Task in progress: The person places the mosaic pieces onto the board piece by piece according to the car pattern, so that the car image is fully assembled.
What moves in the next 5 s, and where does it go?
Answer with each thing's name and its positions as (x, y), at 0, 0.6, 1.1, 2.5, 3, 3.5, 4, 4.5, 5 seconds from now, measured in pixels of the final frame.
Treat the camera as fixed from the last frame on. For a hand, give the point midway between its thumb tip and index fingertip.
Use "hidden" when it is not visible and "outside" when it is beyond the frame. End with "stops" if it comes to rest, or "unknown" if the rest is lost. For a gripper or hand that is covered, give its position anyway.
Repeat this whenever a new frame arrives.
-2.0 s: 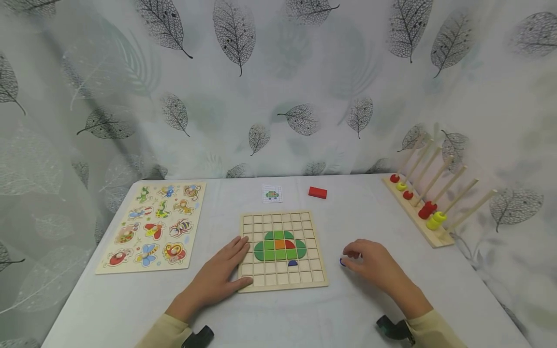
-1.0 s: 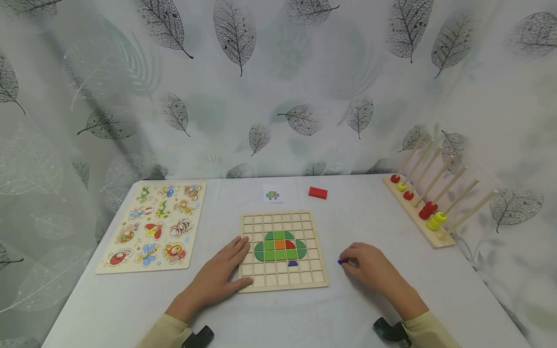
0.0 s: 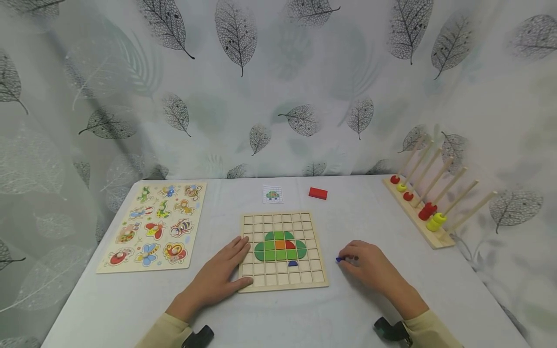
blue semicircle mosaic piece: (339, 259) (337, 256) (329, 255) (306, 258) (297, 263) (294, 266) stops
right hand: (342, 263) (338, 261) (331, 260) (308, 263) (298, 270) (295, 272) (294, 271) (293, 270) (299, 266)

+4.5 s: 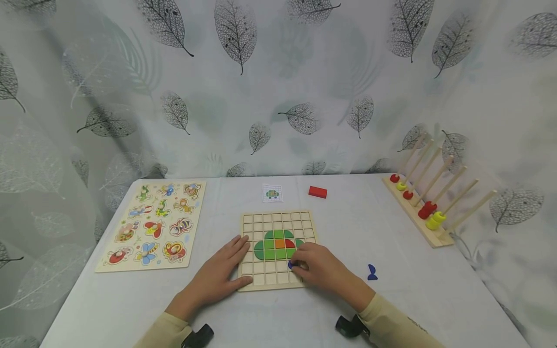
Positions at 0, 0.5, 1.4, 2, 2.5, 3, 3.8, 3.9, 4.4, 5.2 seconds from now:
blue semicircle mosaic piece: (372, 269) (372, 269) (372, 269) (372, 269) (372, 269) (372, 268) (369, 265) (368, 265) (357, 257) (336, 250)
right hand: (293, 270) (299, 265) (329, 258) (355, 253) (371, 258) (374, 269) (371, 269) (370, 269) (359, 261) (337, 254)

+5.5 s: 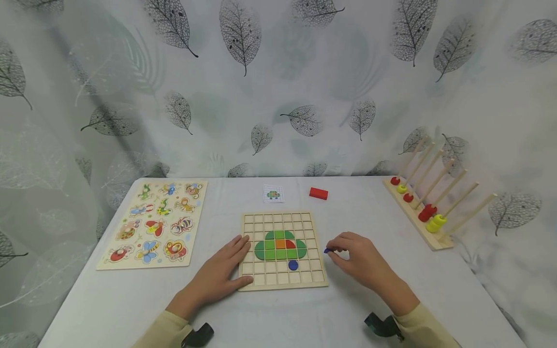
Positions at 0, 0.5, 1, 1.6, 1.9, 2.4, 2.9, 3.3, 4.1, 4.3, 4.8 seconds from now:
blue semicircle mosaic piece: (327, 250) (315, 252) (302, 254) (291, 259) (282, 261) (272, 265) stops
right hand: (329, 254) (317, 255) (304, 259) (292, 263) (285, 265) (275, 268) (272, 267) (272, 267) (273, 264) (278, 260) (303, 254)

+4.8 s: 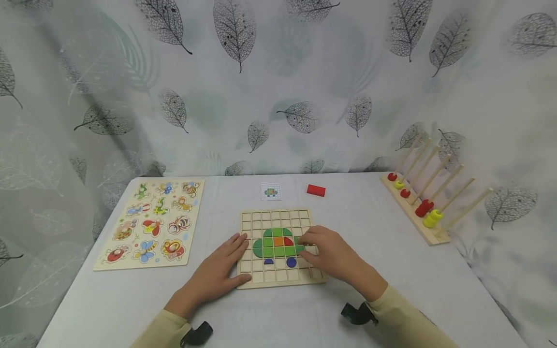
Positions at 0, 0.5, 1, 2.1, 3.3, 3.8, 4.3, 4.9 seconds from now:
blue semicircle mosaic piece: (370, 274) (370, 274) (370, 274) (370, 274) (365, 271) (364, 272) (359, 271) (354, 269)
right hand: (301, 251) (316, 248) (342, 244) (369, 265) (366, 270) (366, 275) (361, 274) (357, 274)

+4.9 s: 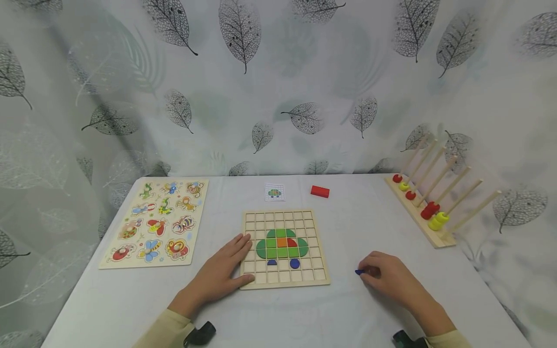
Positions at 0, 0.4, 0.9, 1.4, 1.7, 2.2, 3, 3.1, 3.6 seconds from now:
blue semicircle mosaic piece: (359, 272) (358, 269) (346, 262) (331, 258) (318, 256) (298, 257) (281, 261) (278, 262) (272, 267)
right hand: (361, 276) (360, 273) (349, 266) (333, 262) (321, 261) (301, 262) (284, 266) (280, 268) (275, 270)

